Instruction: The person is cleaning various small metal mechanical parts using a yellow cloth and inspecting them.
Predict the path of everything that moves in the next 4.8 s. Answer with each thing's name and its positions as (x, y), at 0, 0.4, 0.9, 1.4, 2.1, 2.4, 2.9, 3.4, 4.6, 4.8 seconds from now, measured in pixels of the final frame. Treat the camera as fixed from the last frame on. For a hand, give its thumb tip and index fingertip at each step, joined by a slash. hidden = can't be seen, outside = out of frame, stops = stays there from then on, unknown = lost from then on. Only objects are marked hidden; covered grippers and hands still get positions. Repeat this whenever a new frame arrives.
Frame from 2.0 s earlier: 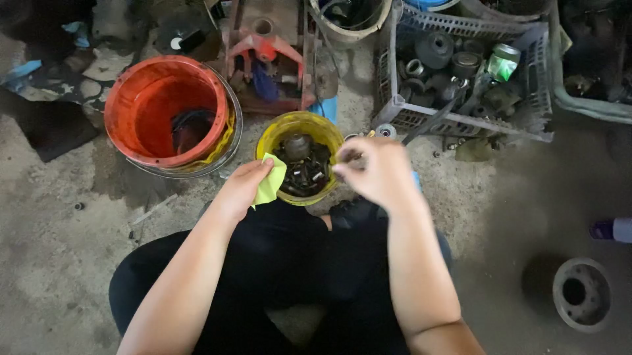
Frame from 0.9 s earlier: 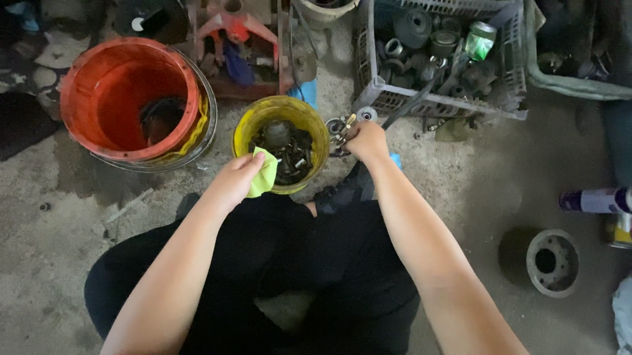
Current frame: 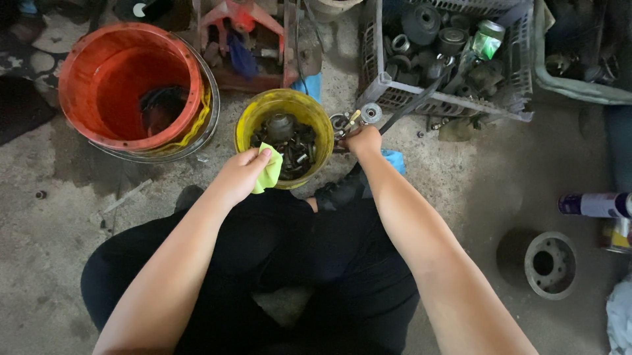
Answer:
yellow-green cloth: (269, 169) (269, 170) (269, 170) (269, 171) (269, 171) (270, 171) (271, 172) (267, 164) (267, 157) (270, 144)
left hand: (269, 150)/(268, 160) (270, 151)/(271, 161) (271, 151)/(272, 160) (271, 153)/(270, 160) (271, 153)/(269, 159) (271, 154)/(270, 160) (272, 155)/(270, 161) (264, 146)/(269, 152) (284, 167)/(257, 141) (266, 156)/(256, 142)
right hand: (340, 144)/(350, 140) (340, 143)/(348, 139) (335, 141)/(347, 137) (334, 141)/(347, 140) (337, 141)/(346, 139) (347, 136)/(348, 135) (340, 147)/(352, 140) (371, 134)/(384, 141) (275, 157)/(276, 153) (280, 144)/(277, 143)

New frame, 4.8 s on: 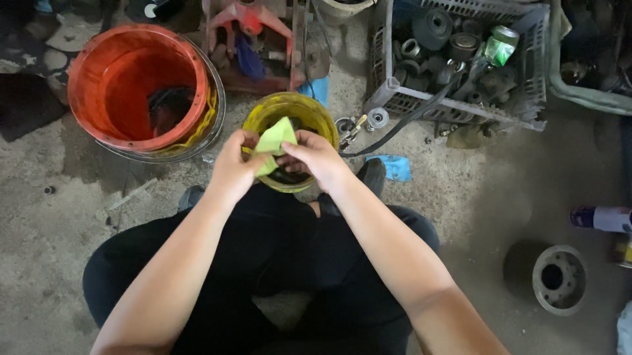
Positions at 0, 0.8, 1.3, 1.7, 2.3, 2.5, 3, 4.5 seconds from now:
yellow-green cloth: (275, 144) (274, 150) (282, 144) (284, 141) (286, 135) (283, 139) (330, 101) (268, 137)
left hand: (270, 156)/(260, 142) (250, 126)/(260, 129) (259, 132)/(260, 124) (265, 135)/(256, 110) (276, 155)/(273, 109) (273, 158)/(271, 107) (223, 132)/(213, 108) (237, 130)/(255, 125)
right hand: (284, 144)/(282, 143) (295, 131)/(290, 125) (312, 115)/(295, 120) (298, 128)/(289, 121) (315, 119)/(291, 115) (300, 134)/(282, 127) (336, 99)/(332, 100) (281, 130)/(267, 121)

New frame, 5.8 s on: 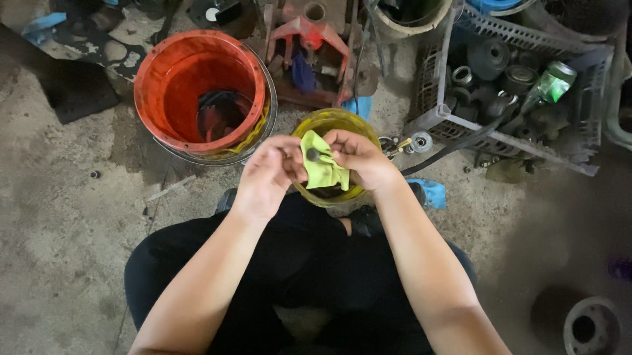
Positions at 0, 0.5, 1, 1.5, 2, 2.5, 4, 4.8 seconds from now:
yellow-green cloth: (322, 164) (312, 163) (307, 155) (310, 168) (306, 163) (320, 181) (304, 165) (306, 162)
dark metal pin: (315, 155) (309, 148) (297, 150) hidden hidden hidden hidden hidden
left hand: (276, 151)/(294, 147) (308, 168)/(303, 145) (296, 156)/(298, 144) (294, 165)/(293, 163) (292, 160)/(292, 158) (304, 177)/(299, 175) (295, 160)/(299, 156) (297, 162)/(296, 154)
right hand: (330, 158)/(322, 149) (329, 159)/(314, 148) (315, 160)/(317, 155) (313, 170)/(322, 161) (310, 167)/(317, 158) (321, 161)/(322, 162) (308, 162)/(316, 163) (316, 152)/(322, 149)

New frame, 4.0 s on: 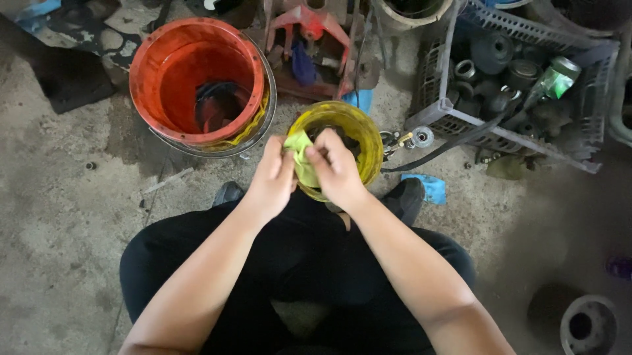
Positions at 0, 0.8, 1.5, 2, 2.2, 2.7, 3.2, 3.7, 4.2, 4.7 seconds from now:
yellow-green cloth: (302, 158) (304, 155) (310, 164) (304, 150) (300, 134) (294, 142) (307, 152) (304, 156) (299, 152) (301, 183)
dark metal pin: hidden hidden (309, 159) (299, 145) (296, 144) (297, 143) (302, 154) (300, 151) (307, 153) (298, 179)
left hand: (293, 153)/(298, 149) (295, 155)/(295, 147) (287, 153)/(291, 144) (282, 147)/(277, 137) (280, 147)/(275, 136) (281, 149)/(280, 141) (290, 162)/(286, 145) (281, 150)/(286, 140) (278, 147)/(283, 143) (292, 158)/(294, 159)
right hand: (307, 155)/(315, 156) (316, 144)/(322, 142) (321, 140)/(315, 141) (317, 147)/(319, 143) (328, 131)/(328, 130) (319, 142)/(316, 128) (321, 144)/(304, 140) (319, 146)/(292, 140) (317, 145)/(308, 147) (312, 187)/(298, 176)

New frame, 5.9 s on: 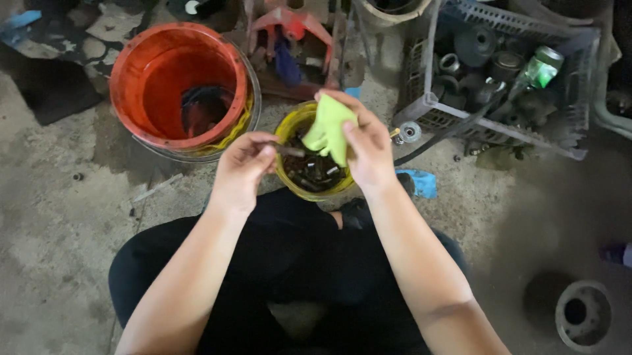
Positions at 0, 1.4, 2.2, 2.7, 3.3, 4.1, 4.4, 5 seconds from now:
yellow-green cloth: (332, 128) (474, 142) (429, 118) (424, 120) stops
dark metal pin: (286, 150) (450, 150) (414, 129) (412, 129) (414, 128) hidden hidden hidden
left hand: (272, 150)/(275, 140) (297, 163)/(308, 158) (300, 162)/(309, 165) stops
right hand: (340, 125)/(331, 130) (443, 150)/(452, 147) (417, 132)/(424, 122) (414, 133)/(422, 124) (416, 130)/(424, 122) (411, 129)/(424, 119) (412, 127)/(420, 122) (409, 128)/(418, 121)

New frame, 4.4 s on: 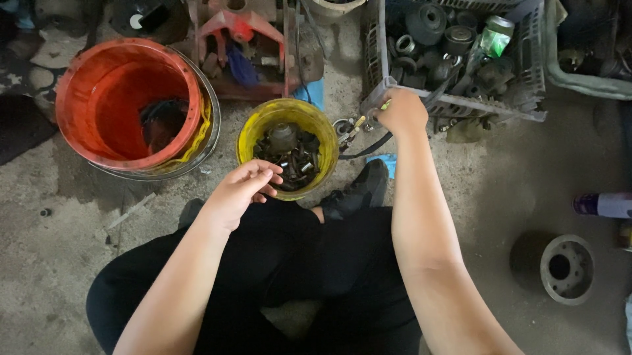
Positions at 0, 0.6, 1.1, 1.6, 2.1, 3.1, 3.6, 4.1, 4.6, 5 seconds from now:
yellow-green cloth: (385, 105) (384, 105) (392, 106) (372, 113) (273, 184) (263, 186) (264, 168) (286, 120) (265, 143) (283, 141)
left hand: (268, 172)/(278, 172) (268, 173)/(278, 172) (268, 172)/(277, 172) (258, 162)/(274, 168) (252, 163)/(263, 159) (226, 156)/(226, 155) (236, 155)/(226, 152) (242, 162)/(229, 152) (247, 165)/(241, 158) (253, 167)/(247, 160)
right hand: (375, 116)/(383, 109) (373, 117)/(380, 108) (380, 121)/(389, 106) (359, 119)/(372, 99) (263, 171)/(266, 170) (266, 171)/(261, 171) (274, 141)/(266, 138) (283, 138)/(281, 128) (282, 165)/(276, 158) (287, 147)/(287, 141)

